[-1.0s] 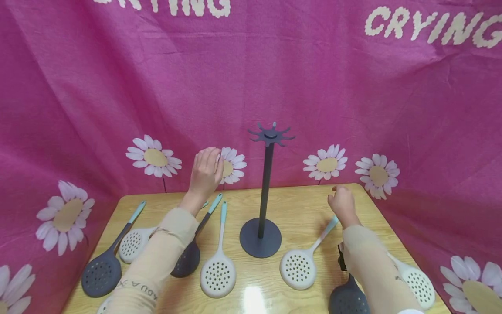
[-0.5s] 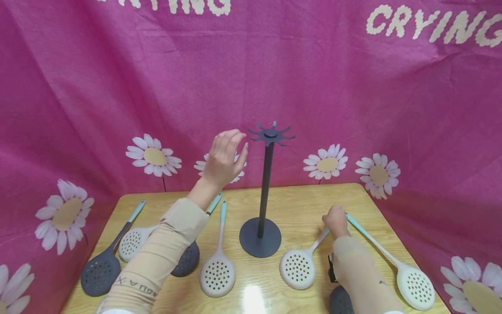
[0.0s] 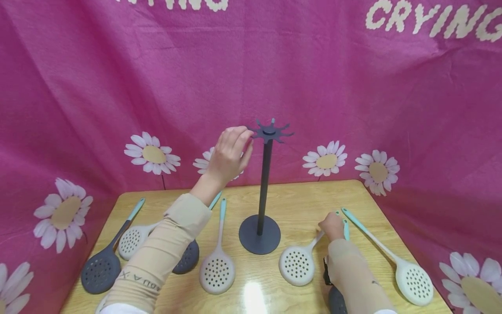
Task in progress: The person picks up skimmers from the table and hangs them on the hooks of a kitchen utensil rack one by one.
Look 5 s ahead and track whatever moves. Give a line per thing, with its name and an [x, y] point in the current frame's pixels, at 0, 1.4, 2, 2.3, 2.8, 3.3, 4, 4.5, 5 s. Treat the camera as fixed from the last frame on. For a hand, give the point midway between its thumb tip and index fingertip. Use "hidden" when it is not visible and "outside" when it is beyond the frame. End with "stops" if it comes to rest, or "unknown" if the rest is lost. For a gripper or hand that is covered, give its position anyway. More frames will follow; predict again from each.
white skimmer with mint handle: [307, 252] [309, 250] [315, 229] [316, 218] [312, 198] [303, 185] [299, 186] [296, 187] [289, 187]
right hand: [324, 223] [322, 223] [321, 190] [318, 177] [311, 162] [302, 157] [296, 159] [293, 161] [288, 163]

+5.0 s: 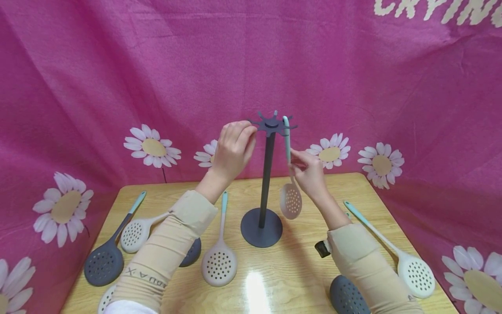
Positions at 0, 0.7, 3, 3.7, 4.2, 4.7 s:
white skimmer with mint handle: [292, 181] [281, 181] stops
right hand: [291, 157] [285, 158] [343, 211] [346, 226] [347, 227] [342, 221]

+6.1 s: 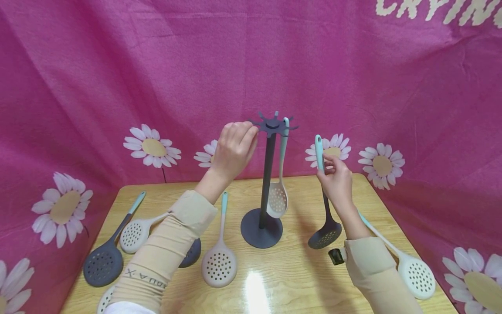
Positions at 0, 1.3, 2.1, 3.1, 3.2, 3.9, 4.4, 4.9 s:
dark gray skimmer with mint handle: [328, 212] [310, 191] [302, 192] [291, 193] stops
right hand: [322, 161] [306, 151] [296, 152] [291, 154] [291, 155] [304, 154] [334, 167] [355, 196]

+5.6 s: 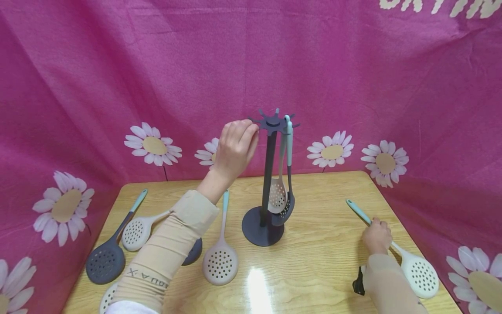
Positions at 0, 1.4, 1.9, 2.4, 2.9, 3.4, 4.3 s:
white skimmer with mint handle: [404, 254] [399, 257] [389, 242] [360, 225] [341, 214] [328, 207] [305, 209]
right hand: [370, 221] [368, 227] [360, 211] [347, 192] [337, 180] [325, 176] [302, 178]

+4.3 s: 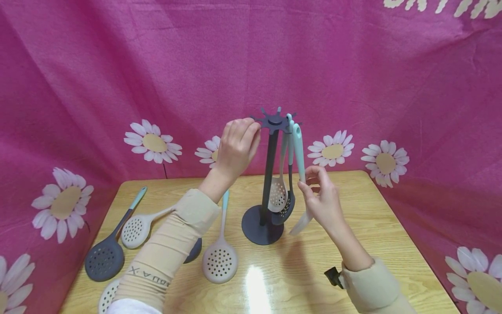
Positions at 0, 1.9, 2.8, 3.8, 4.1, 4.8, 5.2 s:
white skimmer with mint handle: [307, 208] [285, 203] stops
left hand: [262, 128] [262, 129] [262, 129] [257, 164] [254, 181] [255, 213] [256, 217]
right hand: [303, 177] [285, 178] [286, 177] [304, 197] [295, 210] [275, 226] [273, 227]

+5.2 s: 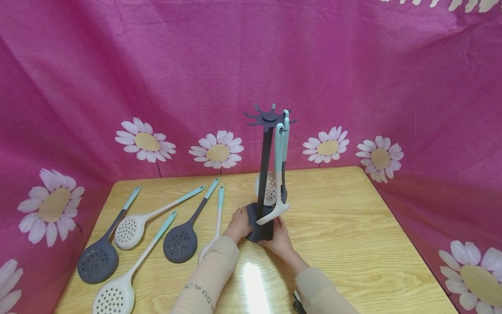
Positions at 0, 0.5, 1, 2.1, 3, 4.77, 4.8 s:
left hand: [252, 215] [253, 216] [253, 217] [253, 218] [248, 205] [10, 260] [10, 260]
right hand: [269, 224] [267, 222] [268, 224] [268, 223] [303, 189] [294, 123] [294, 123]

